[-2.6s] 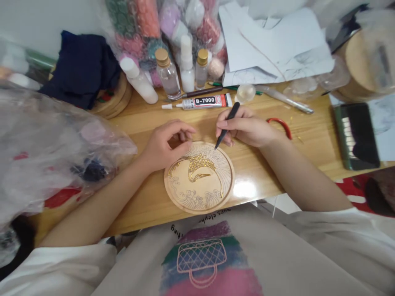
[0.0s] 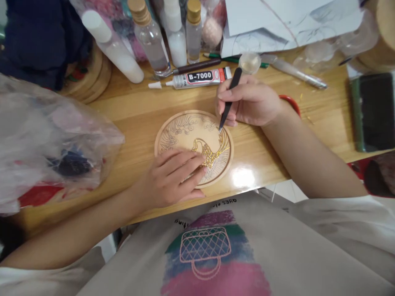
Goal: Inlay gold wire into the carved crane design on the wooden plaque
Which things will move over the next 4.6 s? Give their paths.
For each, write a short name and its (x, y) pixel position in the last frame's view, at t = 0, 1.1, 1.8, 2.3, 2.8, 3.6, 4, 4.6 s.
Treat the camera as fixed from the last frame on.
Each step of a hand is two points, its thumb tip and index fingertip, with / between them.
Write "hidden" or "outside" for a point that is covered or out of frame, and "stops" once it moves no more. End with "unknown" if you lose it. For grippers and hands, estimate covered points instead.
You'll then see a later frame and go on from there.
left hand: (205, 194)/(202, 172) (202, 190)/(200, 177) (202, 188)/(203, 173) (200, 186)/(203, 173) (201, 185)/(207, 169) (202, 188)/(208, 169) stops

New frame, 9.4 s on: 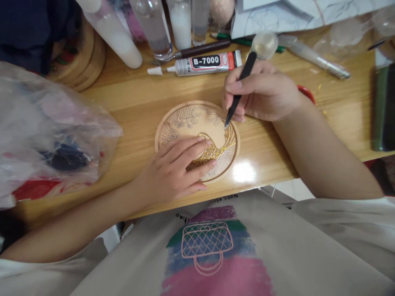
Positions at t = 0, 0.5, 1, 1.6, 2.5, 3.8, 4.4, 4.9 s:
round wooden crane plaque: (197, 142) (197, 142) (198, 142) (197, 141) (198, 142) (198, 143) (197, 143) (194, 152)
left hand: (205, 183)/(212, 164) (204, 183)/(210, 163) (203, 181)/(209, 164) (204, 184)/(212, 165) (210, 196)/(214, 157) (193, 163)/(194, 168) (199, 168)/(194, 172) (188, 158)/(188, 160)

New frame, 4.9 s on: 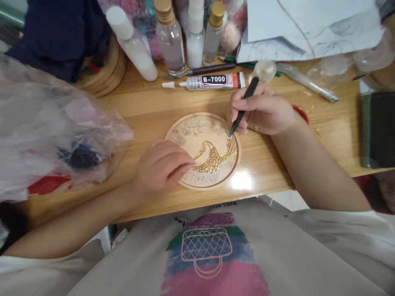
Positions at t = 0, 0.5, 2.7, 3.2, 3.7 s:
black tweezers: (244, 107) (245, 110) (258, 136) stops
short gold wire piece: hidden hidden (315, 101) (344, 147) (335, 204)
left hand: (192, 163)/(193, 166) (89, 239)/(109, 234) unknown
right hand: (232, 106)/(234, 118) (233, 109)/(235, 119) (307, 104)/(305, 110) (355, 112)/(339, 124) (365, 196)/(338, 178)

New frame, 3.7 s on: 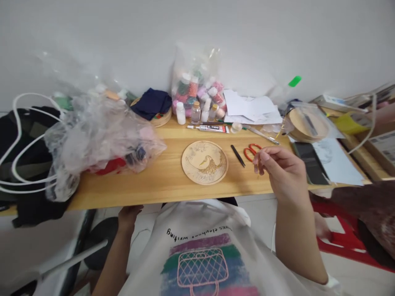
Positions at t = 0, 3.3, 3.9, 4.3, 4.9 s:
long gold wire: hidden (178, 200) (179, 216) (173, 216) (183, 171)
right hand: (258, 153)/(260, 157) (202, 204)/(198, 211) (197, 219)/(193, 226) (188, 218)/(186, 223) (232, 153)/(230, 154)

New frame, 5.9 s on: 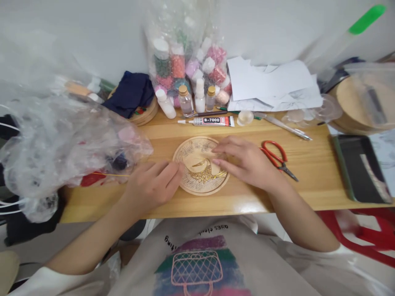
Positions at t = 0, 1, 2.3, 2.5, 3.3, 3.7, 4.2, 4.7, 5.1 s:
long gold wire: (123, 174) (169, 159) (144, 173) (144, 170) (140, 185) (147, 172) (143, 181) (143, 183) (149, 174)
left hand: (180, 168)/(181, 169) (153, 160)/(154, 172) (196, 159)/(202, 157) (199, 160)/(200, 161) (196, 161)/(201, 164) (200, 164)/(201, 168) (203, 168)/(203, 169) (199, 167)/(200, 172) (203, 168)/(202, 173)
right hand: (215, 159)/(212, 155) (214, 159)/(216, 167) (209, 158)/(205, 161) (208, 161)/(206, 165) (211, 161)/(210, 161) (211, 162)/(210, 162) (210, 166)/(209, 168) (210, 167)/(206, 164) (207, 168)/(204, 169)

